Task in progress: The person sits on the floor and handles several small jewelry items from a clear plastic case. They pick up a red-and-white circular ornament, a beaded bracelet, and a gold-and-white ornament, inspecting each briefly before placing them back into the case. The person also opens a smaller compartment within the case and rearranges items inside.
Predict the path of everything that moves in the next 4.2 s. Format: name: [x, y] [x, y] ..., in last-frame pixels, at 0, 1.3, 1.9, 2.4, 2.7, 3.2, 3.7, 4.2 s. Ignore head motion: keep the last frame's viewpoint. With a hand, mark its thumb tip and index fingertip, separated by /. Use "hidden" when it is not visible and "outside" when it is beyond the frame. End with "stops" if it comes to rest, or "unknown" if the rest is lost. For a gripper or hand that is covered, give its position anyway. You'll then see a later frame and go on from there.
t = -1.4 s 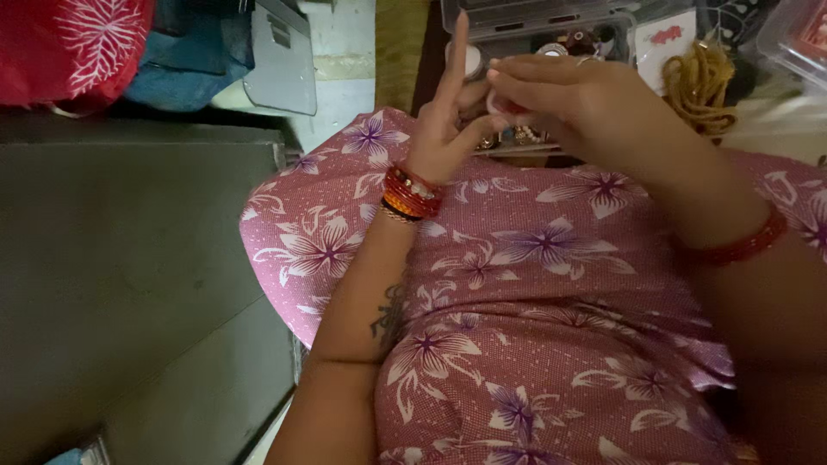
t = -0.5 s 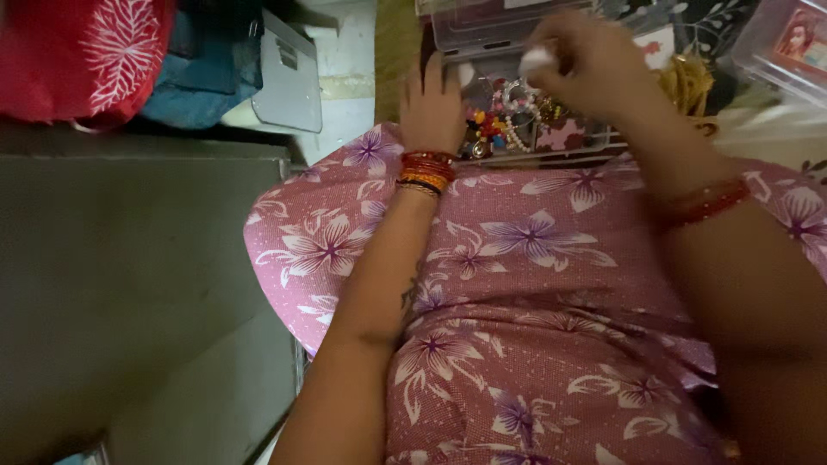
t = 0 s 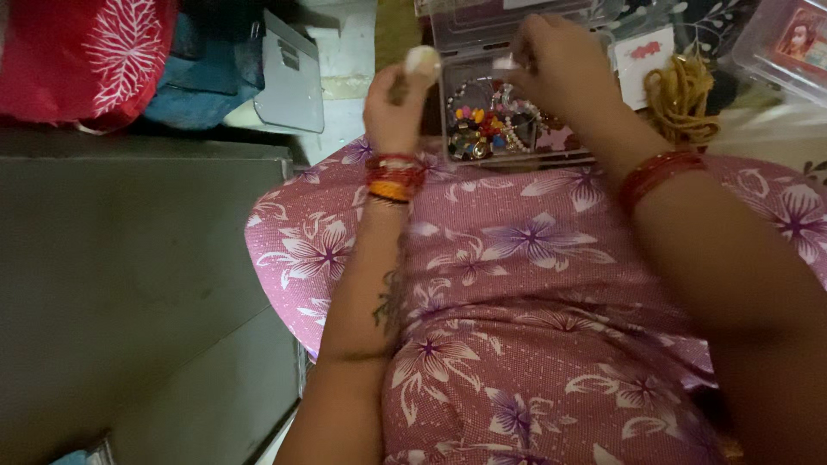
small round white container with gold contents: [421, 63] [402, 92] hidden hidden hidden hidden hidden hidden
pale pink beaded bracelet: [516, 99] hidden [511, 86] [486, 97] [485, 101] [467, 97] [464, 92] [451, 96]
left hand: [425, 76]/[413, 71] [396, 89]/[400, 72] [464, 104]/[473, 86] [465, 103]/[479, 76] [455, 107]/[464, 89] [431, 97]/[456, 93] [434, 103]/[447, 91] [414, 96]/[448, 83]
right hand: [506, 77]/[524, 54] [471, 99]/[478, 87] [527, 62]/[515, 69] [509, 59]/[482, 72] [504, 64]/[480, 80] [495, 70]/[481, 83] [490, 80]/[475, 84] [477, 88]/[482, 58]

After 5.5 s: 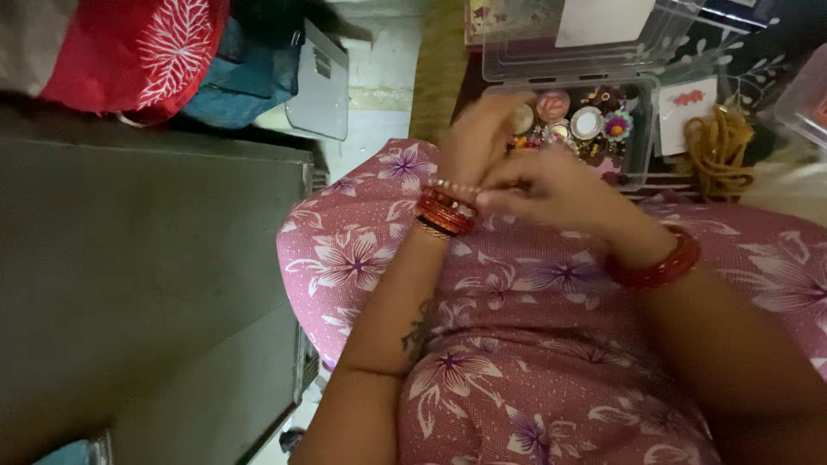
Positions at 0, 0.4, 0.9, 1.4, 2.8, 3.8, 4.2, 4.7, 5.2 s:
pale pink beaded bracelet: [455, 189] [469, 176] [442, 158] [410, 208] [440, 186] [453, 183] [466, 178] [480, 192] [481, 202]
left hand: [518, 115]/[527, 96] [540, 151]/[550, 128] [480, 32]/[491, 9] [371, 43]/[390, 21] [443, 27]/[459, 19] [507, 31]/[522, 11] [564, 160]/[551, 143] [565, 177]/[566, 168] [570, 167]/[571, 149]
right hand: [481, 202]/[480, 201] [489, 181]/[491, 164] [527, 133]/[523, 124] [461, 208]/[469, 176] [491, 201]/[496, 181] [492, 187]/[503, 176] [549, 135]/[569, 149] [537, 152]/[562, 162] [538, 147]/[559, 152]

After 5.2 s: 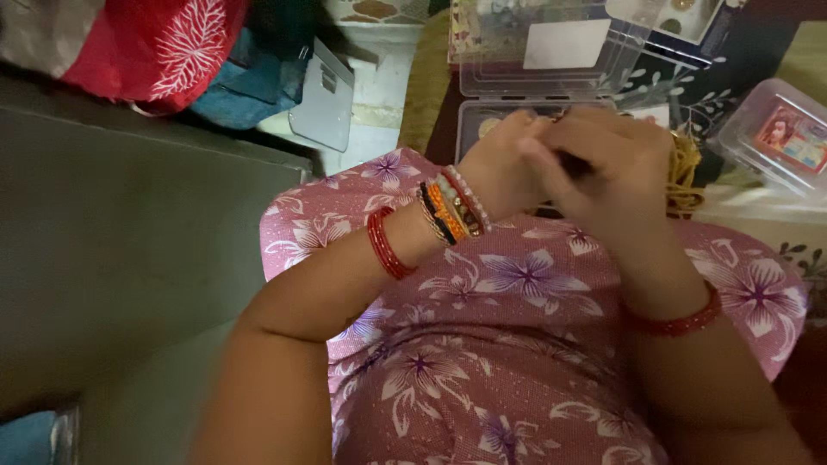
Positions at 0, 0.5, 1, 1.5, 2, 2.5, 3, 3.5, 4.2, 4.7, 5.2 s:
pale pink beaded bracelet: [469, 196] [470, 168] [476, 154] [487, 146] [498, 139] [501, 131] [497, 142] [497, 105] [518, 145] stops
left hand: [554, 167]/[556, 150] [534, 156]/[529, 138] [522, 152]/[509, 135] [551, 142]/[561, 132] [538, 160]/[545, 160] [516, 160]/[529, 150] [418, 57]/[422, 24] [478, 83]/[493, 69] [480, 150]/[486, 113] [464, 124]/[467, 102] [496, 145]/[488, 118]
right hand: [521, 133]/[541, 140] [489, 193]/[501, 171] [504, 159]/[495, 166] [516, 132]/[507, 135] [537, 113]/[527, 91] [527, 105]/[517, 103] [546, 112]/[524, 106] [513, 110]/[502, 83] [512, 140]/[508, 111] [543, 132]/[539, 116] [547, 143]/[537, 132]

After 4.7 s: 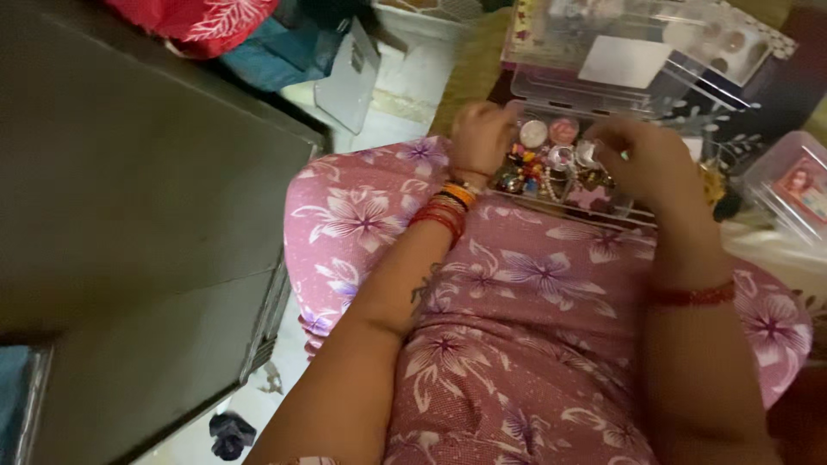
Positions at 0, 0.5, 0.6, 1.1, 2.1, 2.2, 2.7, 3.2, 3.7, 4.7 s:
small round white container with gold contents: [534, 133] [534, 133] [542, 133] [549, 102] [578, 134] [577, 134] [574, 141] [555, 143] [571, 148] [575, 146]
small clear round lid: hidden hidden hidden [547, 101] [575, 142] [575, 142] [578, 144] [620, 118] hidden hidden
small gold ornament: hidden hidden hidden hidden hidden hidden hidden [552, 149] [566, 155] [577, 153]
left hand: [512, 129]/[519, 108] [538, 155]/[535, 128] [539, 152]/[531, 130] [556, 130]/[539, 88] [554, 152]/[575, 120] [553, 148]/[574, 122] [542, 143]/[573, 134] [522, 129]/[565, 146] [534, 132]/[583, 143] [539, 135]/[590, 148]
right hand: [596, 150]/[593, 134] [592, 162]/[583, 150] [591, 165]/[580, 150] [568, 142]/[568, 126] [562, 161]/[588, 117] [562, 161]/[588, 120] [560, 165]/[587, 117] [607, 137]/[614, 113] [597, 141]/[597, 123] [593, 151]/[610, 146]

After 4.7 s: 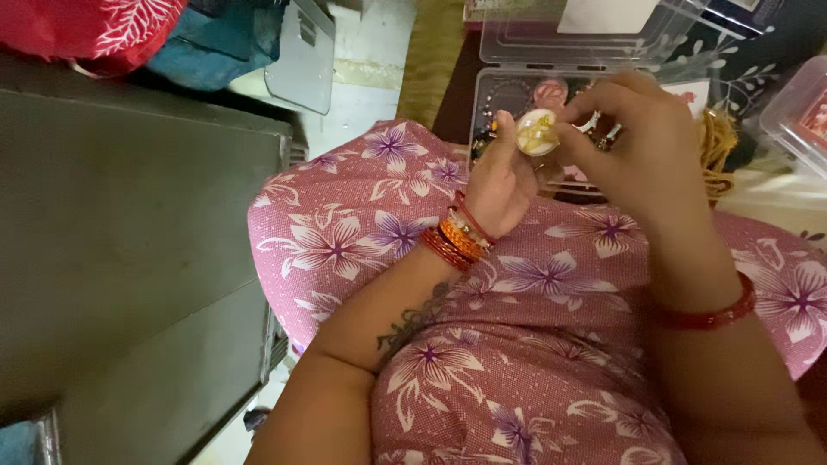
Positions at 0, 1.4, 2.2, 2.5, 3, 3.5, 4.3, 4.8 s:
right hand: [559, 131]/[576, 121] [590, 125]/[593, 113] [577, 132]/[581, 119] [566, 128]/[570, 119] [570, 115]/[580, 110] [563, 116]/[577, 105] [538, 142]/[554, 131] [537, 145]/[553, 129]

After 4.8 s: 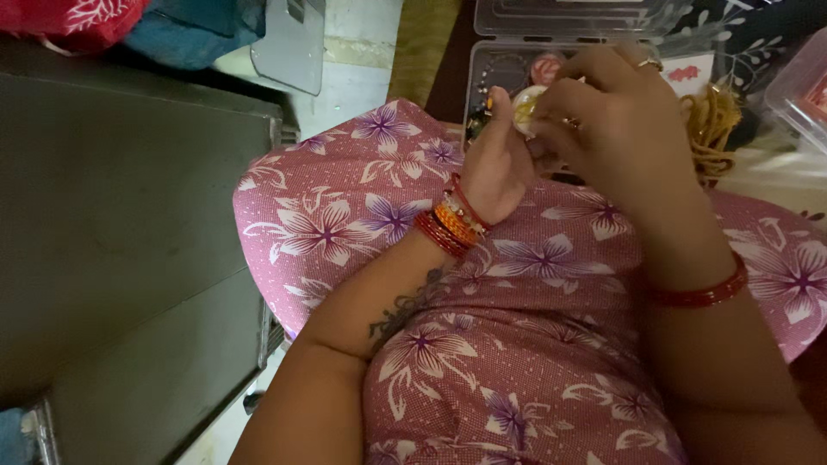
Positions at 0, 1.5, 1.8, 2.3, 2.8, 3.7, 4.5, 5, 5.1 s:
small round white container with gold contents: [531, 110] [531, 114] [530, 115] [519, 92] [486, 82] [492, 98] [488, 99] stops
small clear round lid: hidden [533, 111] [531, 112] [519, 90] [485, 81] hidden hidden [486, 93] [486, 93]
left hand: [492, 92]/[559, 97] [497, 93]/[554, 92] [502, 96]/[551, 90] [521, 92]/[530, 94] [500, 91]/[486, 74] [490, 95]/[503, 65] [479, 93]/[497, 62] [469, 89]/[478, 62] [470, 91]/[481, 65]
right hand: [536, 128]/[552, 111] [541, 132]/[527, 84] [543, 133]/[527, 85] [525, 116]/[528, 63] [599, 99]/[601, 88] [536, 135]/[543, 133] [540, 136]/[541, 137] [534, 139]/[536, 137] [539, 133]/[542, 129]

